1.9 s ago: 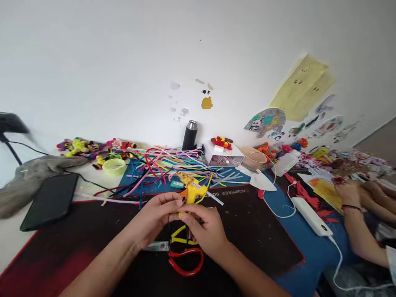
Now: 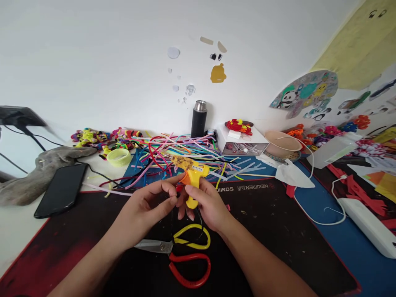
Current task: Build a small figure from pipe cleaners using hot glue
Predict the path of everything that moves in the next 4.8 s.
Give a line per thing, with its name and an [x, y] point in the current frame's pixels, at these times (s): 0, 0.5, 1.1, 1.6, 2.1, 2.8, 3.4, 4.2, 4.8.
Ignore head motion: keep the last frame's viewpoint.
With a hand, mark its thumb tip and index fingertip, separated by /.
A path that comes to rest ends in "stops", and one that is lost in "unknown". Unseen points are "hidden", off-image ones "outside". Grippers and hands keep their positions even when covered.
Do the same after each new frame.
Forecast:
yellow hot glue gun: [194, 175] [199, 172] [197, 180] stops
tiny dark craft piece: hidden [173, 175] [159, 175] stops
left hand: [180, 196]/[176, 201] [166, 176]/[165, 181] [159, 172]/[160, 178] stops
right hand: [185, 185]/[181, 184] [195, 177]/[183, 178] [187, 182]/[181, 194] [183, 186]/[189, 214] [184, 187]/[187, 210] [185, 186]/[192, 215] [185, 186]/[192, 215] [185, 186]/[193, 216] [184, 186]/[193, 218]

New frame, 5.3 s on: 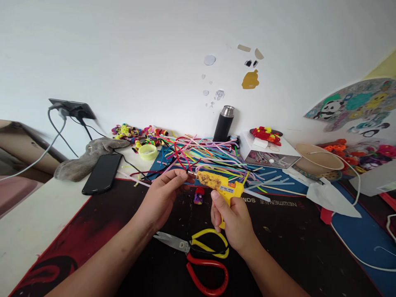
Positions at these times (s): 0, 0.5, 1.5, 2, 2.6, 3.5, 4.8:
yellow hot glue gun: [223, 187] [223, 187] [223, 188] [223, 188] [223, 188] [225, 187] [248, 197]
right hand: [211, 190]/[217, 224] [211, 190]/[218, 223] [212, 190]/[218, 225] [210, 190]/[218, 225] [211, 190]/[218, 225] [212, 188]/[218, 226] [244, 188]/[230, 196]

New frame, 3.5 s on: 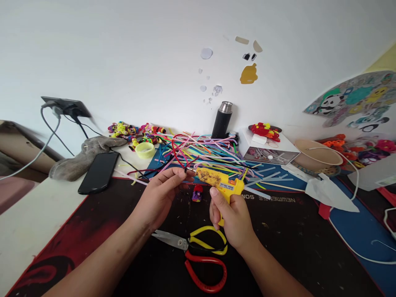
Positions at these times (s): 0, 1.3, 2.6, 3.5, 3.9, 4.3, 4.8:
yellow hot glue gun: [223, 184] [246, 193] [268, 228] [268, 224] stops
red and purple pipe cleaner figure: [197, 193] [197, 193] [197, 193] [199, 194] [195, 179] [199, 178] [197, 181]
tiny dark craft piece: [186, 171] [185, 173] [183, 173] [178, 166] hidden hidden hidden
left hand: [187, 172]/[185, 175] [185, 172]/[183, 177] [185, 173]/[183, 176] [178, 165]/[175, 170] [187, 174]/[182, 179] [191, 179]/[186, 185] [193, 180]/[187, 186]
right hand: [210, 186]/[216, 224] [243, 185]/[229, 193] [235, 239]/[239, 252] [197, 202]/[200, 185] [195, 189]/[197, 173] [198, 187]/[200, 171] [196, 190]/[198, 173]

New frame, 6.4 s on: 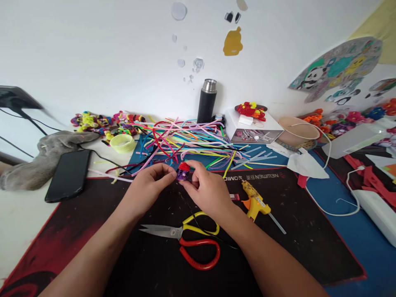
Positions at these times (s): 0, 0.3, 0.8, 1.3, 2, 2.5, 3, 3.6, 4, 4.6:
red and purple pipe cleaner figure: [183, 172] [183, 172] [183, 173] [184, 172] [186, 176] [190, 178] [191, 178] [190, 177] [188, 177] [184, 179]
left hand: [180, 171]/[175, 178] [181, 172]/[176, 179] [181, 173]/[178, 178] [182, 173]/[178, 179] [182, 184]/[186, 162] [179, 182]/[186, 162] [180, 182]/[183, 161] [182, 182]/[184, 164] [183, 181]/[184, 163] [175, 173]/[182, 161]

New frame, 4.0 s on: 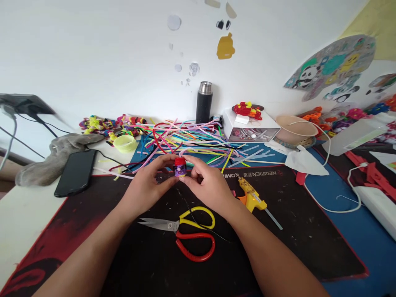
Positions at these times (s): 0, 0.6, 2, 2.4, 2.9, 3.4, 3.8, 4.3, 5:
left hand: [179, 176]/[180, 159] [169, 166]/[177, 156] [172, 168]/[176, 160] [170, 167]/[177, 160] [171, 169]/[176, 161] stops

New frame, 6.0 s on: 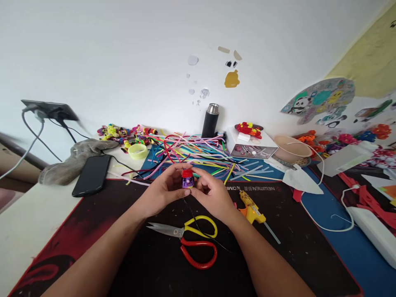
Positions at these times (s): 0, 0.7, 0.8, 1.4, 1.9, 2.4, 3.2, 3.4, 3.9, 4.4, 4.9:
left hand: [192, 191]/[193, 168] [191, 185]/[188, 167] [190, 185]/[188, 167] [191, 188]/[192, 168] [186, 182]/[192, 164] [180, 176]/[192, 163] [182, 176]/[192, 164] [182, 177]/[192, 164] [181, 174]/[192, 164] [190, 194]/[194, 163] [192, 189]/[193, 164]

